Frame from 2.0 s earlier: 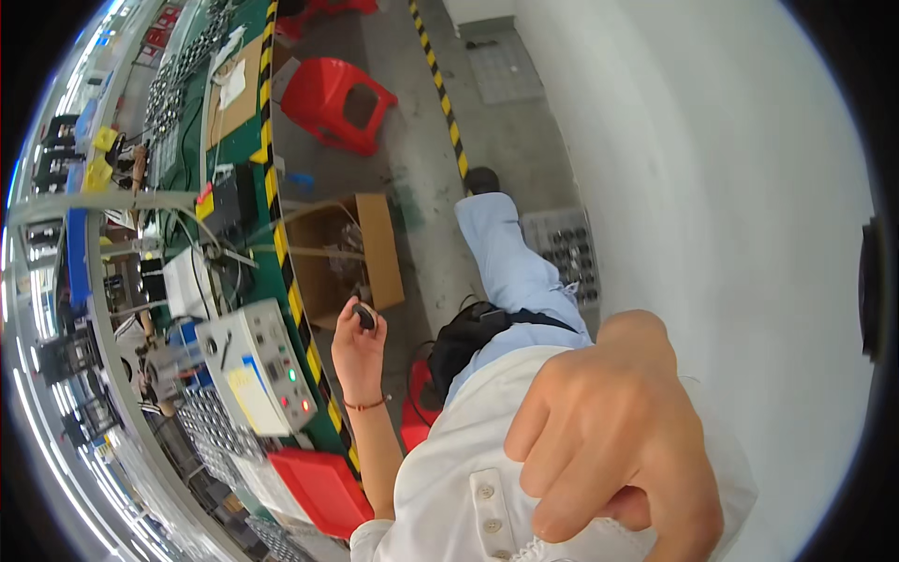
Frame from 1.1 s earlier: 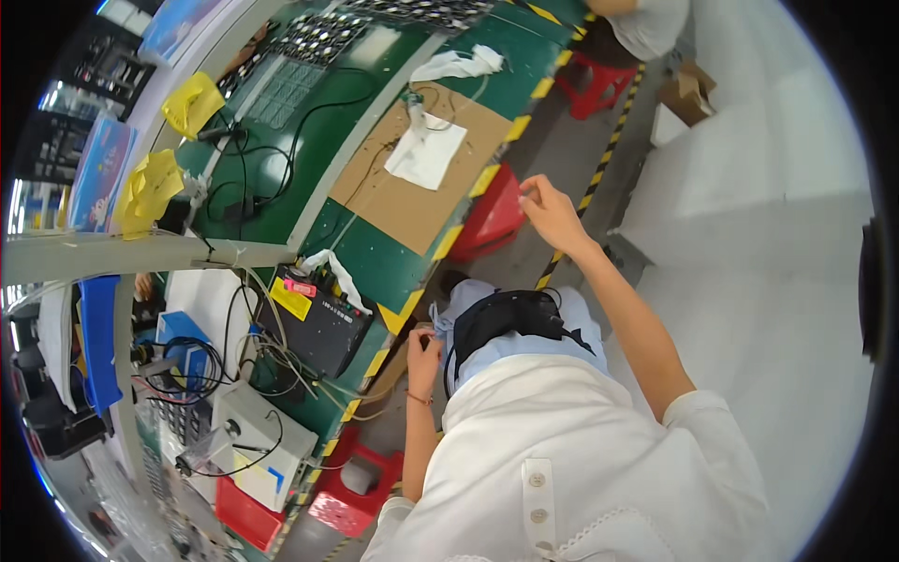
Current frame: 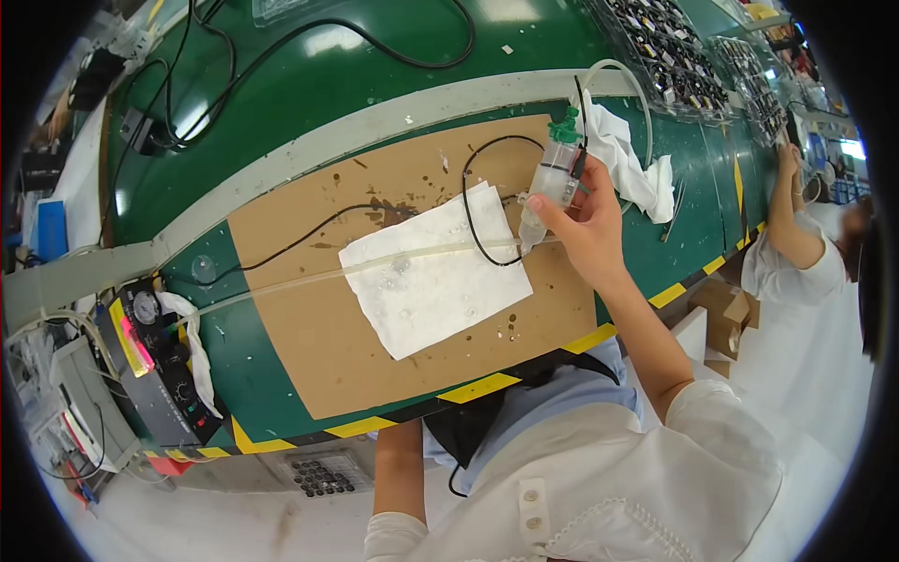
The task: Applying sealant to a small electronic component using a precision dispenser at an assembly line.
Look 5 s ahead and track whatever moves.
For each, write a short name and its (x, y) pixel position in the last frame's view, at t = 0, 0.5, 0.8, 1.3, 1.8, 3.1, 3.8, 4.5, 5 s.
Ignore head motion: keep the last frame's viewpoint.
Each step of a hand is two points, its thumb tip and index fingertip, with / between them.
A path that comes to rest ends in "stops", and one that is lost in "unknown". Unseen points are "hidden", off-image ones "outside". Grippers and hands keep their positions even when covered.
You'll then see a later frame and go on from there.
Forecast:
round black watch case: hidden hidden (432, 444) (443, 371) hidden (319, 438) (440, 369) stops
clear dispenser syringe with green cap: (552, 183) (573, 210) (564, 267) (520, 327) (531, 304) (552, 246) (547, 249) (559, 274) (552, 287)
left hand: (398, 371)/(390, 361) (375, 400)/(368, 398) (429, 412)/(426, 412) (433, 331)/(426, 327) (443, 329)/(440, 320) (330, 414)/(301, 407) (481, 353)/(456, 335) (473, 325)/(476, 316) (479, 314)/(480, 304)
right hand: (535, 198)/(561, 153) (554, 234)/(546, 173) (550, 286)/(529, 218) (506, 338)/(500, 307) (522, 324)/(523, 274) (531, 275)/(526, 212) (541, 267)/(529, 207) (544, 302)/(543, 227) (543, 309)/(543, 237)

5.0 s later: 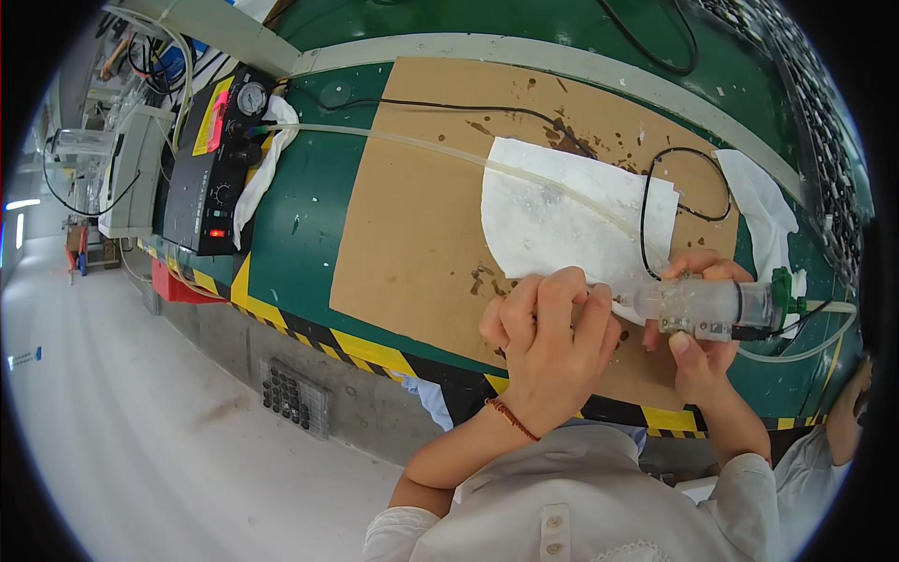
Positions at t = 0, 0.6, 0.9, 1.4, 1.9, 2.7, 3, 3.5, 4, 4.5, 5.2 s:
round black watch case: (522, 341) (522, 341) (522, 341) (522, 341) (522, 341) (522, 341) (522, 341) (522, 341) (567, 369) (571, 362) (574, 357)
clear dispenser syringe with green cap: (705, 308) (737, 284) (729, 272) (732, 277) (734, 279) (731, 277) (726, 280) (727, 281) (731, 285) (733, 280) (686, 388)
left hand: (592, 314)/(607, 298) (252, 185)/(231, 164) (249, 169)/(236, 153) (253, 155)/(249, 140) (271, 150)/(274, 138) (269, 163)/(259, 136) (288, 199)/(275, 164) (518, 367)/(501, 307) (556, 393)/(549, 332) (564, 386)/(548, 328) (564, 383)/(548, 316)
right hand: (673, 338)/(705, 263) (723, 309)/(741, 239) (709, 290)/(730, 236) (712, 300)/(729, 234) (710, 301)/(730, 243) (703, 297)/(725, 235) (694, 301)/(718, 241) (694, 309)/(721, 241) (679, 315)/(718, 241) (710, 307)/(728, 235) (622, 426)/(679, 362)

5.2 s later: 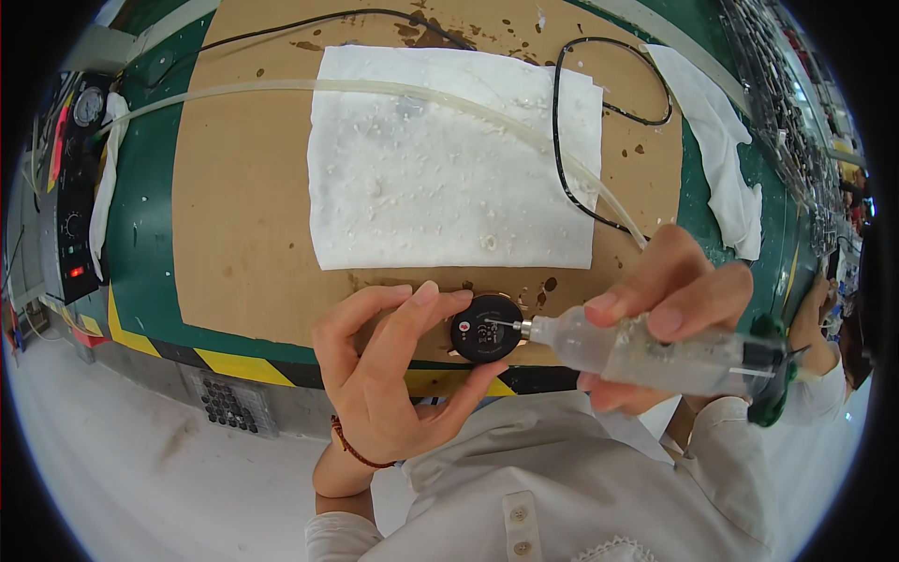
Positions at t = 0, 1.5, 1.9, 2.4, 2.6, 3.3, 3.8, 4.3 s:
clear dispenser syringe with green cap: (660, 355) (636, 383) (637, 382) (642, 380) (648, 377) (663, 360) (651, 358) (644, 362)
left hand: (485, 352)/(437, 278) (468, 355)/(447, 297) stops
right hand: (574, 407)/(651, 326) (541, 434)/(594, 338) (544, 434)/(591, 336) (553, 427)/(594, 334) (556, 421)/(607, 327) (572, 383)/(618, 327) (561, 383)/(613, 313) (542, 400)/(605, 307)

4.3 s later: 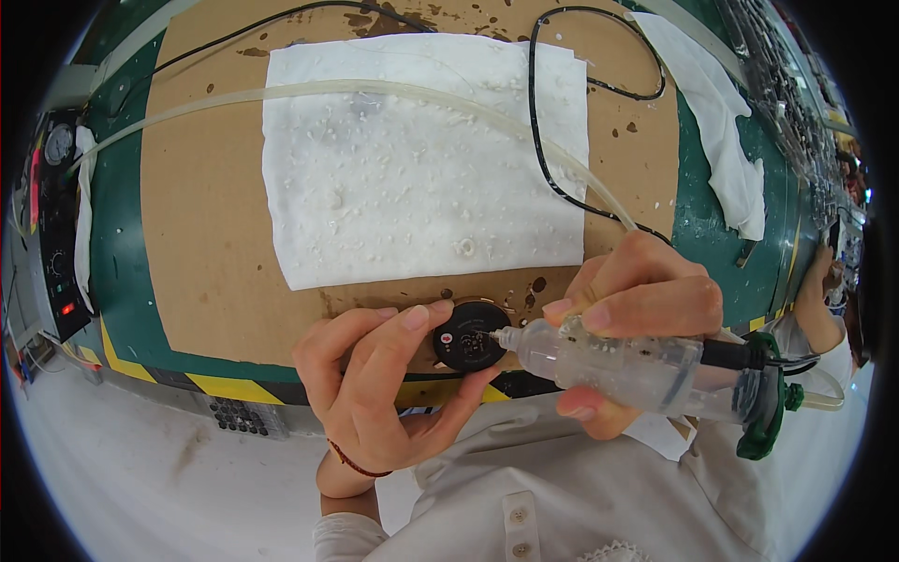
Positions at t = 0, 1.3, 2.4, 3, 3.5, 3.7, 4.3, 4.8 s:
clear dispenser syringe with green cap: (643, 370) (653, 374) (656, 390) (644, 391) (633, 374) (637, 367) (695, 227) (689, 155)
right hand: (535, 408)/(597, 315) (553, 405)/(608, 321) (561, 432)/(601, 344) (544, 434)/(583, 346) (529, 418)/(574, 335) (534, 398)/(578, 351) (623, 252)/(644, 153) (657, 157)/(657, 115)

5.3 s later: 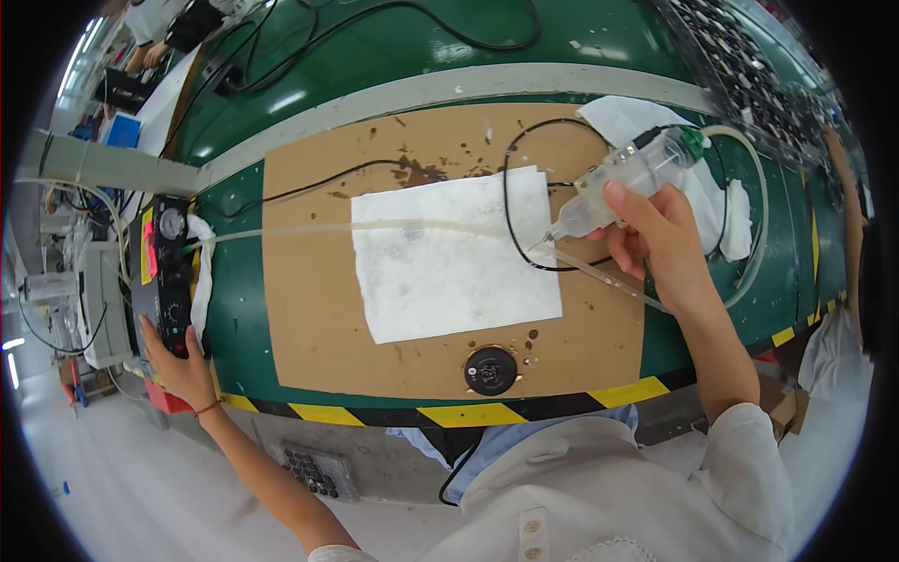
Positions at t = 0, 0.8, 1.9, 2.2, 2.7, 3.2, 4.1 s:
clear dispenser syringe with green cap: (625, 183) (591, 318) (609, 278) (604, 278) (606, 274) (647, 238) (610, 211)
left hand: (183, 329)/(141, 317) (454, 351)/(464, 338) (473, 327)/(476, 320) (474, 331)/(477, 323) unknown
right hand: (609, 182)/(588, 210) (541, 358)/(553, 296) (553, 326)/(561, 270) (556, 323)/(564, 266) (558, 324)/(562, 265) (609, 267)/(609, 225) (589, 222)/(589, 225)

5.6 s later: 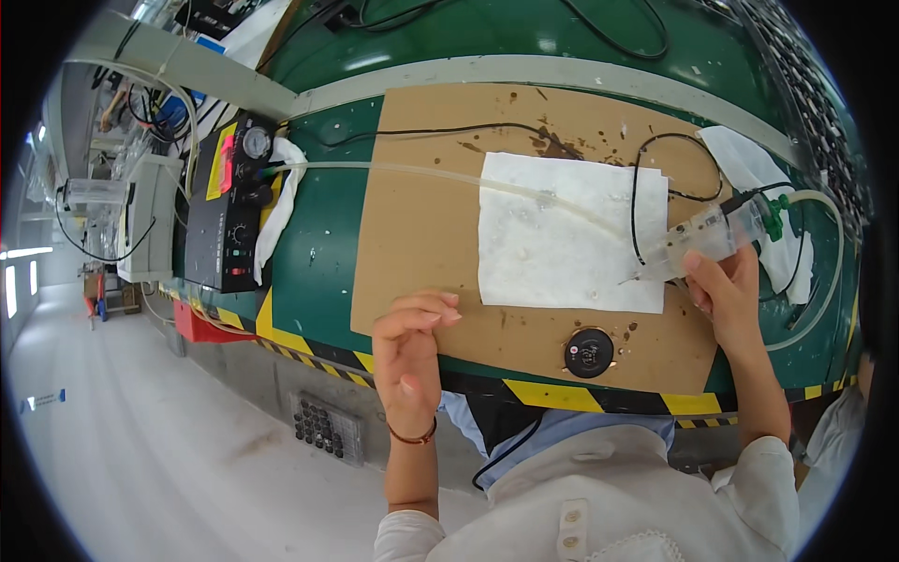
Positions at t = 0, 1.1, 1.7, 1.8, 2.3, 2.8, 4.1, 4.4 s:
clear dispenser syringe with green cap: (709, 236) (705, 236) (673, 223) (670, 220) (671, 226) (658, 218) stops
left hand: (408, 392)/(429, 316) (269, 214)/(265, 177) (252, 214)/(255, 190) (257, 212)/(257, 191) (254, 218)/(252, 198) (257, 198)/(263, 169) (229, 195)/(243, 168) (227, 192)/(243, 166)
right hand: (686, 247)/(690, 221) (672, 259)/(678, 235) (644, 252)/(644, 226) (641, 250)/(641, 224) (647, 254)/(640, 236) (631, 245)/(632, 223) (638, 251)/(636, 228) (637, 252)/(637, 232)

